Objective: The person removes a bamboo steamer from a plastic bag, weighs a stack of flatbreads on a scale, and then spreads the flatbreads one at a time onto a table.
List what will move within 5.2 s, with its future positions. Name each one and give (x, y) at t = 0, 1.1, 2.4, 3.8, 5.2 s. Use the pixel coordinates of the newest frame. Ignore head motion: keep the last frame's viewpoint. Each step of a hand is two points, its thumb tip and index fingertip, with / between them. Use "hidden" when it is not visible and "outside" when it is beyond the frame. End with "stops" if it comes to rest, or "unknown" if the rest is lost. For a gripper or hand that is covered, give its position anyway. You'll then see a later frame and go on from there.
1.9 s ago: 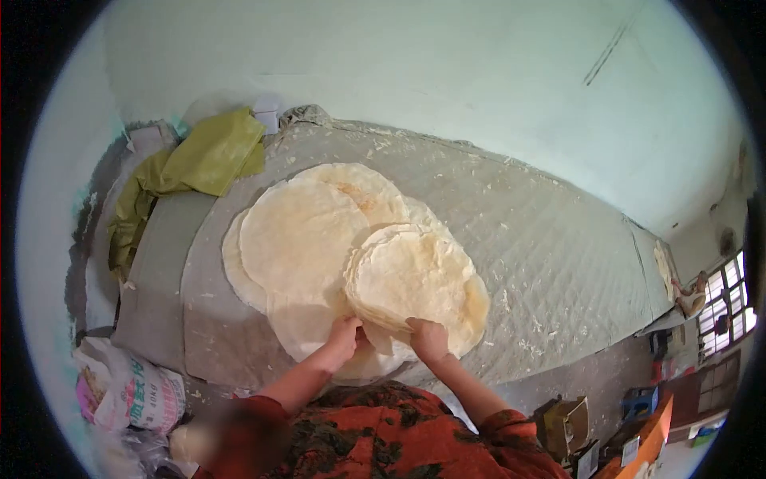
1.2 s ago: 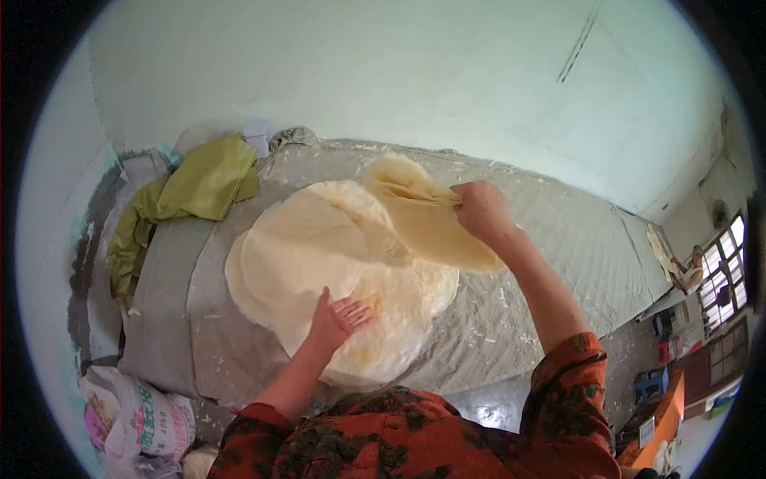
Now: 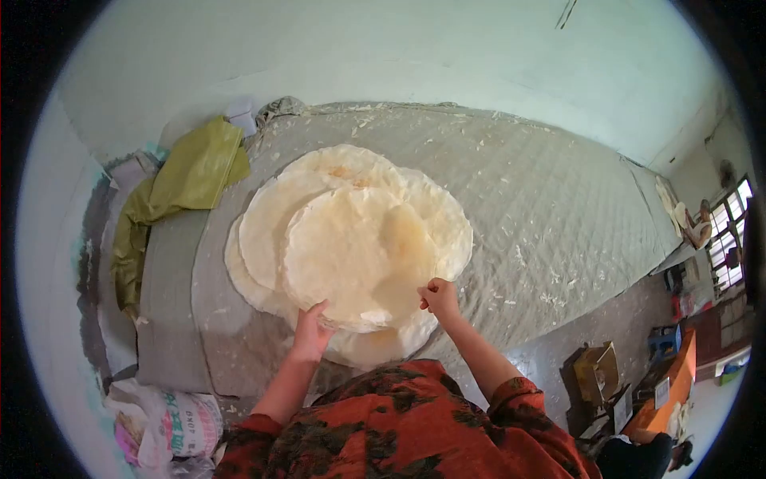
stack of round flatbreads: (359, 257) (344, 261) (351, 263) (347, 233) (334, 255)
left hand: (326, 303)/(324, 291) (304, 308)/(303, 291) (288, 276)/(302, 273) (274, 266)/(307, 260) (285, 288)/(280, 272)
right hand: (420, 288)/(426, 295) (399, 264)/(425, 243) (412, 240)/(410, 240) (393, 267)/(391, 265) (382, 254)/(388, 238)

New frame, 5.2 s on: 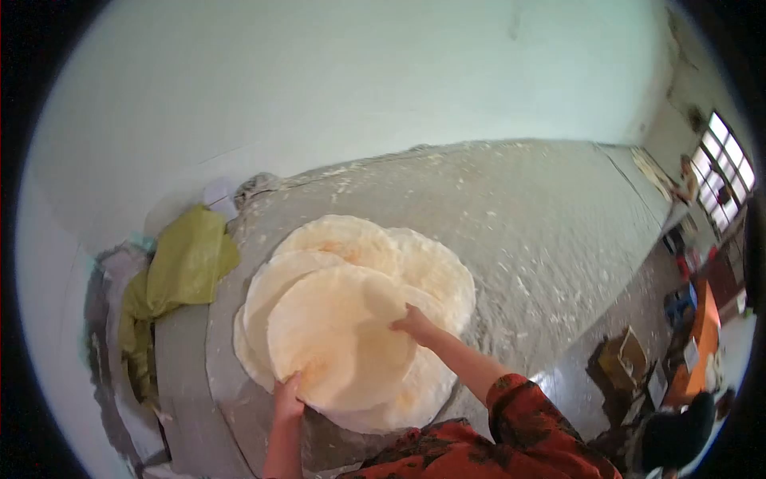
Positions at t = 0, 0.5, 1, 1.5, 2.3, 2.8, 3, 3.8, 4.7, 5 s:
stack of round flatbreads: (342, 336) (503, 405) outside outside outside outside outside outside outside outside
left hand: (303, 376)/(293, 361) (490, 434)/(502, 413) outside outside outside outside outside outside outside unknown
right hand: (389, 326)/(390, 307) (540, 442)/(549, 426) outside outside outside outside outside outside outside unknown

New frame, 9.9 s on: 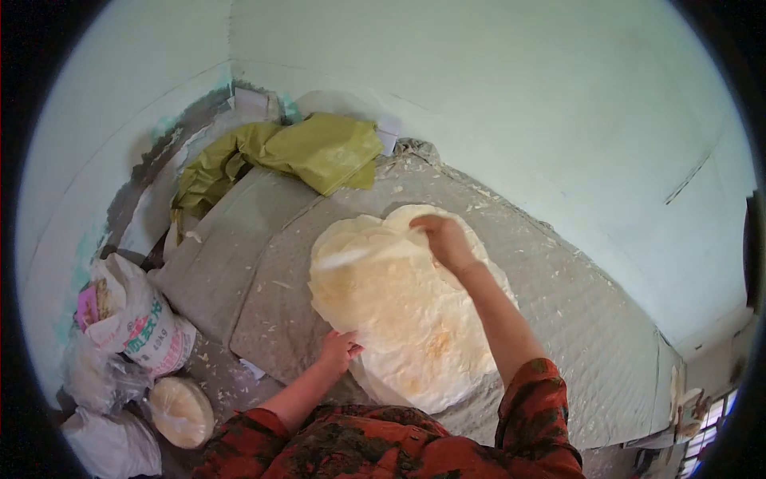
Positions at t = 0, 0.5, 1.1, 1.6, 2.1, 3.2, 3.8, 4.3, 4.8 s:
bunch of thin round flatbreads: (383, 251) (374, 285) (396, 239) (428, 328) (428, 338) (423, 347) (479, 267) (413, 331) (493, 279)
left hand: (353, 332)/(351, 327) (353, 333)/(357, 325) (354, 318)/(357, 316) (374, 369)/(373, 368) (384, 365)/(389, 365) (375, 368)/(382, 367) (356, 344)/(358, 343) (357, 351)/(366, 347) (364, 294)/(368, 294)
right hand: (427, 236)/(414, 231) (410, 335)/(400, 326) (453, 243)/(447, 239) (428, 380)/(425, 374) (413, 386)/(417, 379) (386, 385)/(391, 383) (488, 328)/(480, 322) (372, 367)/(379, 363) (526, 256)/(535, 259)

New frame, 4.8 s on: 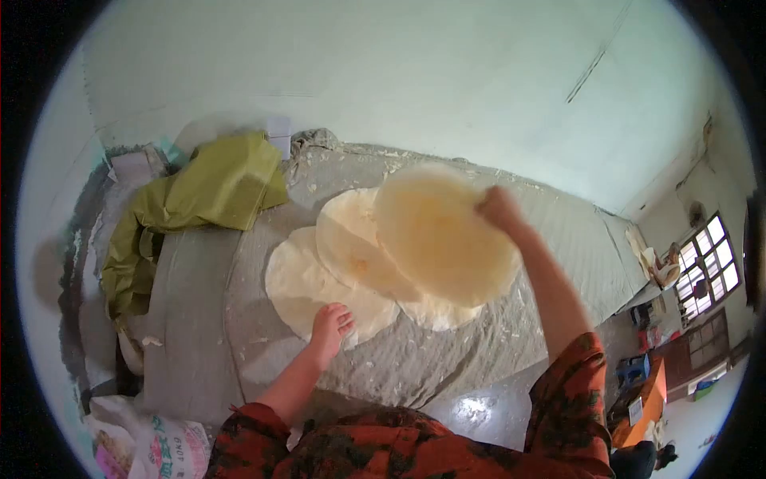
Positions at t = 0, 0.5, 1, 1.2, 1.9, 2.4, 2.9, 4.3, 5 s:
bunch of thin round flatbreads: (445, 237) (375, 218) (373, 227) (371, 218) (380, 217) (385, 218) (391, 187) (365, 275) (358, 283)
left hand: (341, 309)/(343, 307) (338, 274)/(337, 274) (347, 263)/(350, 258) (339, 263)/(340, 259) (349, 257)/(343, 257) (349, 251)/(339, 247) (340, 285)/(326, 274) (321, 332)/(318, 330) (324, 326)/(329, 323)
right hand: (475, 210)/(482, 209) (386, 246)/(384, 247) (366, 269)/(367, 264) (390, 237)/(393, 237) (387, 255)/(382, 252) (393, 250)/(392, 246) (427, 227)/(429, 228) (364, 316)/(360, 315) (354, 334)/(350, 324)

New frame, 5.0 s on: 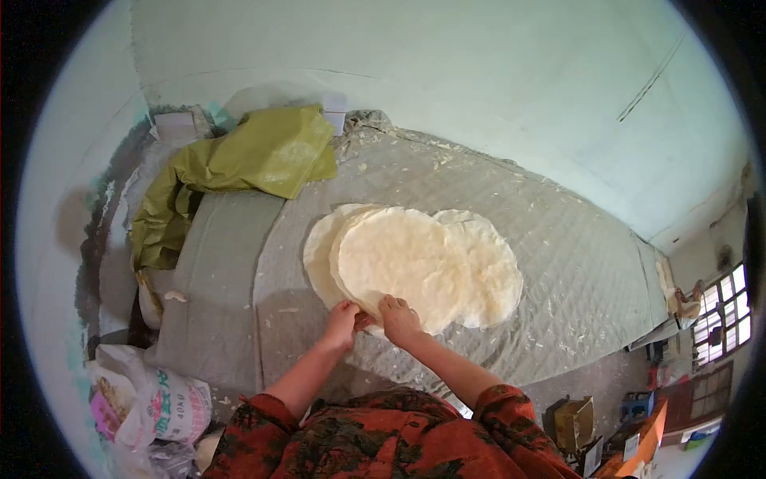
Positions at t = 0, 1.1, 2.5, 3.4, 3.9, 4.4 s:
bunch of thin round flatbreads: (400, 267) (397, 269) (411, 249) (384, 291) (373, 291) (380, 278)
left hand: (358, 305)/(364, 303) (360, 317)/(365, 311) (352, 281)/(370, 291) (333, 326)/(334, 317) (326, 312)/(330, 308) (343, 303)/(345, 295)
right hand: (388, 317)/(385, 307) (389, 317)/(390, 311) (432, 281)/(428, 276) (450, 303)/(435, 309) (424, 289)/(432, 285) (364, 341)/(379, 306)

